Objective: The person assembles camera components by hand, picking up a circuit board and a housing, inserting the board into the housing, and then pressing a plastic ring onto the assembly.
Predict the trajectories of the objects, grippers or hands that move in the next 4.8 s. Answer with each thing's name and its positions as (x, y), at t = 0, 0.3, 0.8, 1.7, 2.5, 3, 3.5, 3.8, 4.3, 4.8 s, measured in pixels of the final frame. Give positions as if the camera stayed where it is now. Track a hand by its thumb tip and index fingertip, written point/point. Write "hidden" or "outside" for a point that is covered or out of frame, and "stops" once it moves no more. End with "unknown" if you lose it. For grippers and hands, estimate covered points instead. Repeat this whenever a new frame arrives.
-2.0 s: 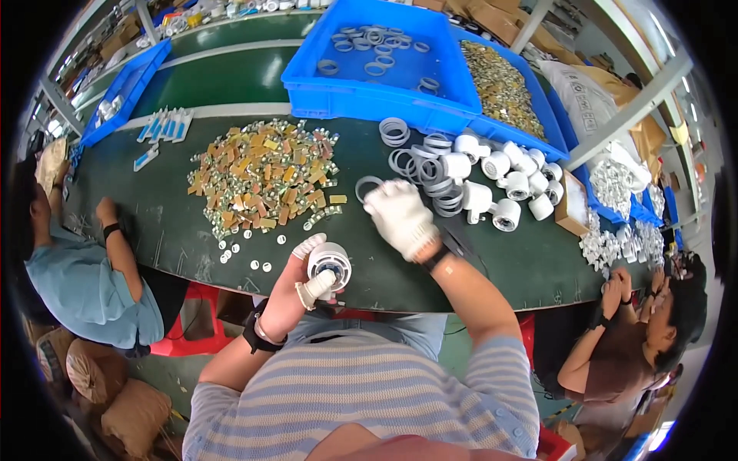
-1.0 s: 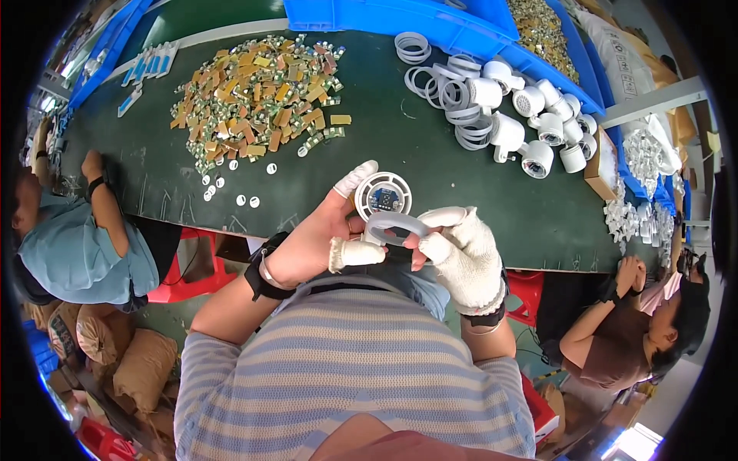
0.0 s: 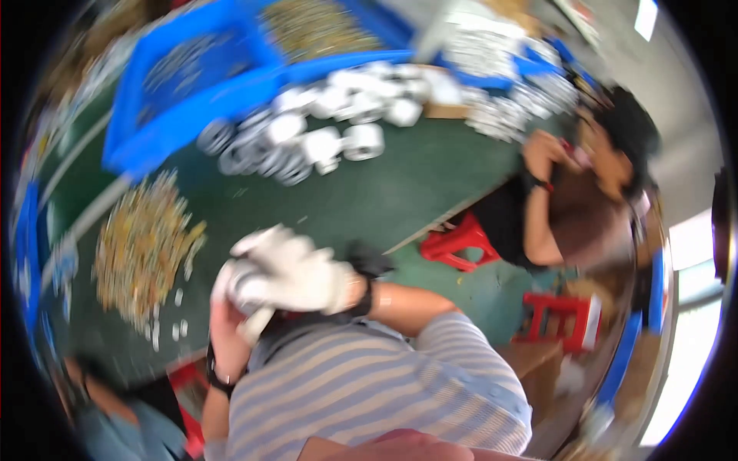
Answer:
white camera housing: (244, 284) (298, 335) (328, 263) (252, 245) (249, 295) (251, 286) (253, 287) (250, 290) (240, 296) (101, 336)
gray plastic ring: (251, 285) hidden hidden (209, 255) (208, 276) (208, 289) (209, 292) (210, 292) (201, 303) (101, 330)
small green circuit board: hidden hidden hidden hidden (260, 282) (273, 294) (273, 294) (272, 295) (272, 301) hidden
left hand: (268, 311)/(231, 264) (254, 303)/(221, 257) (204, 261)/(182, 234) (205, 233)/(200, 226) (252, 290)/(246, 276) (272, 309)/(266, 293) (274, 309)/(267, 296) (273, 309)/(267, 297) (271, 311)/(264, 300) (102, 343)/(93, 333)
right hand: (251, 292)/(242, 249) (221, 290)/(244, 272) (254, 212)/(277, 198) (301, 246)/(296, 236) (282, 279)/(279, 273) (282, 288)/(281, 284) (286, 289)/(283, 283) (284, 297)/(283, 286) (282, 304)/(280, 296) (350, 157)/(354, 135)

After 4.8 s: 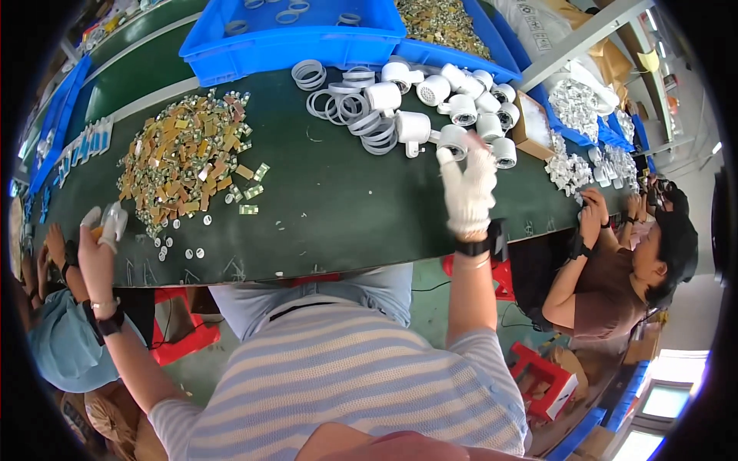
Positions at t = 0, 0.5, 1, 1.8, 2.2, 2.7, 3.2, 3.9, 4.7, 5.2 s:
white camera housing: (114, 219) (71, 214) stops
white camera housing: (453, 142) (320, 239) (276, 242) (294, 249) (302, 253) (291, 239) (286, 225) (299, 228) (349, 223) (356, 203)
gray plastic ring: (115, 212) (71, 218) stops
gray plastic ring: hidden hidden (343, 143) (319, 225) (336, 239) (323, 229) (336, 206) (315, 246) (359, 225) (362, 197)
left hand: (109, 225)/(104, 211) (329, 269)/(317, 198) (269, 250)/(261, 215) (289, 276)/(303, 232) (292, 285)/(317, 244) (283, 271)/(301, 227) (289, 249)/(274, 192) (312, 280)/(281, 200) (296, 250)/(293, 208) (251, 218)/(254, 206)
right hand: (447, 154)/(460, 136) (318, 269)/(321, 219) (343, 174)/(340, 169) (345, 223)/(338, 201) (341, 194)/(327, 207) (335, 255)/(331, 244) (343, 238)/(352, 220) (332, 245)/(323, 239) (341, 201)/(354, 199) (343, 230)/(344, 220)

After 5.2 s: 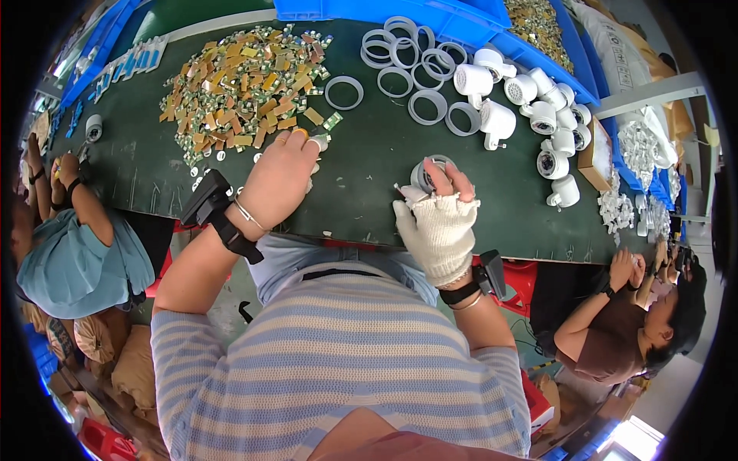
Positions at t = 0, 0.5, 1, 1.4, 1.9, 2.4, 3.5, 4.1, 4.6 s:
white camera housing: (430, 181) (393, 221) (407, 226) (411, 225) (411, 223) (395, 217) (128, 95) stops
white camera housing: (565, 191) (565, 191) (565, 191) (565, 191) (565, 191) (565, 191) (477, 187) (316, 208) (352, 218)
gray plastic ring: (435, 175) hidden hidden hidden hidden hidden (124, 102) stops
gray plastic ring: (428, 106) (428, 106) (428, 106) (428, 106) (428, 106) (428, 106) (428, 106) (428, 111) (387, 182)
small green circuit board: hidden (371, 197) (372, 213) (373, 222) (373, 229) (367, 231) hidden hidden hidden
left hand: (305, 168)/(311, 156) (362, 201)/(368, 177) (359, 215)/(361, 195) (362, 234)/(365, 215) (362, 241)/(365, 224) (361, 241)/(361, 226) (373, 221)/(377, 160) (328, 221)/(316, 163) (349, 238)/(374, 194)
right hand: (405, 204)/(410, 195) (386, 219)/(387, 214) (389, 218)/(394, 214) (391, 232)/(391, 224) (389, 237)/(389, 231) (377, 235)/(381, 227) (456, 193)/(488, 173) (441, 142)/(437, 134) (394, 222)/(393, 211)

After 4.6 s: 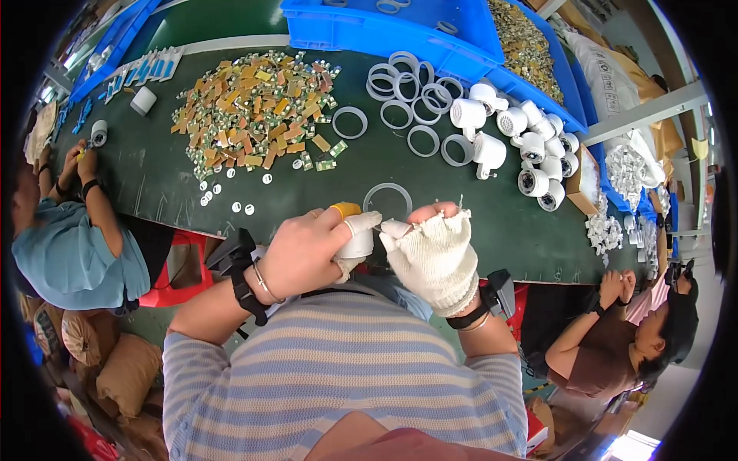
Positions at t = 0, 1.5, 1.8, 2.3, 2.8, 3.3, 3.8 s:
white camera housing: (355, 237) (361, 213) (360, 214) (362, 217) (371, 238) (430, 221) (434, 214)
gray plastic ring: (387, 206) (367, 236) (368, 235) (369, 237) (378, 248) (435, 219) (438, 207)
small green circuit board: (338, 148) (338, 148) (338, 148) (338, 148) (338, 148) (350, 161) (364, 177)
left hand: (349, 257)/(374, 218) (363, 270)/(354, 180) (364, 270)/(355, 182) (367, 271)/(354, 183) (379, 281)/(387, 217) (337, 159)/(333, 145) (359, 184)/(356, 170)
right hand: (391, 244)/(391, 233) (393, 250)/(388, 223) (394, 248)/(386, 225) (395, 247)/(386, 228) (358, 258)/(376, 204) (426, 194)/(439, 193) (412, 234)/(416, 228)

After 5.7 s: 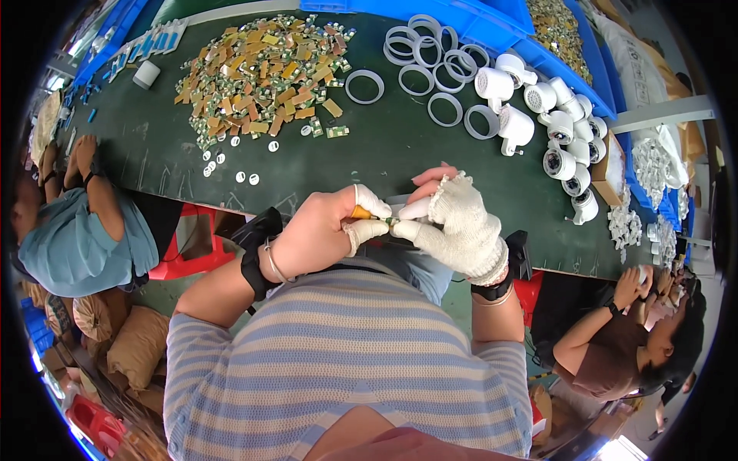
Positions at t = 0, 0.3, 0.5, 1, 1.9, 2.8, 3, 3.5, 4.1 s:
white camera housing: (413, 219) (402, 216) (372, 215) (141, 94) stops
white camera housing: (585, 207) (585, 207) (585, 207) (590, 183) (300, 195) (354, 184) (355, 187) (357, 192) (376, 227)
gray plastic ring: (404, 204) (387, 206) (345, 211) (130, 103) stops
gray plastic ring: (364, 86) (364, 86) (364, 86) (364, 86) (371, 89) (369, 213) (370, 214) (365, 217) (387, 229)
small green circuit board: (392, 220) (381, 221) (344, 202) hidden hidden hidden hidden hidden hidden
left hand: (379, 231)/(380, 217) (375, 231)/(375, 216) (326, 209)/(322, 190) (200, 139)/(178, 105) (324, 191)/(323, 148) (361, 239)/(365, 149) (367, 248)/(361, 147) (367, 250)/(362, 155) (391, 262)/(408, 200)
right hand: (403, 231)/(408, 217) (391, 230)/(397, 219) (393, 227)/(400, 201) (571, 178)/(587, 183) (371, 113)/(378, 105) (400, 225)/(402, 200) (398, 230)/(403, 203) (395, 232)/(401, 203) (373, 218)/(392, 183)

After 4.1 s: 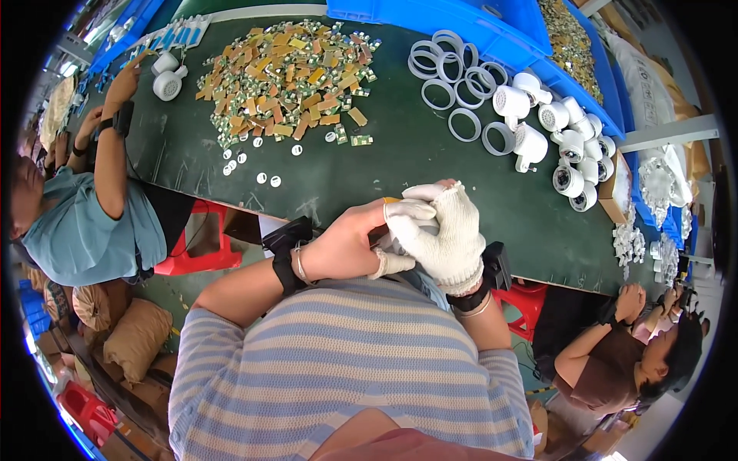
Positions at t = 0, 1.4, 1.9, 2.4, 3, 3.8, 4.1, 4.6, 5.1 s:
white camera housing: (406, 233) (443, 247) (443, 243) (436, 243) (422, 236) (147, 96) stops
white camera housing: (530, 144) (530, 144) (530, 144) (530, 144) (530, 144) (534, 145) (421, 173) (362, 187) (399, 190)
gray plastic ring: (413, 236) hidden hidden hidden hidden (145, 104) stops
gray plastic ring: (465, 124) (465, 124) (465, 124) (465, 124) (465, 124) (465, 124) (465, 124) (449, 155) (408, 218)
small green circuit board: (362, 141) (414, 227) (412, 230) (409, 228) (402, 239) hidden hidden hidden hidden
left hand: (407, 269)/(428, 211) (402, 234)/(404, 219) (397, 241)/(405, 224) (395, 238)/(399, 222) (396, 246)/(400, 232) (344, 173)/(337, 114) (413, 214)/(398, 145) (367, 201)/(365, 153) (387, 234)/(389, 153)
right hand: (393, 226)/(414, 194) (423, 238)/(429, 233) (423, 239)/(430, 230) (416, 238)/(425, 229) (411, 246)/(417, 239) (524, 142)/(544, 141) (416, 203)/(447, 159) (458, 194)/(451, 181) (441, 229)/(432, 216)

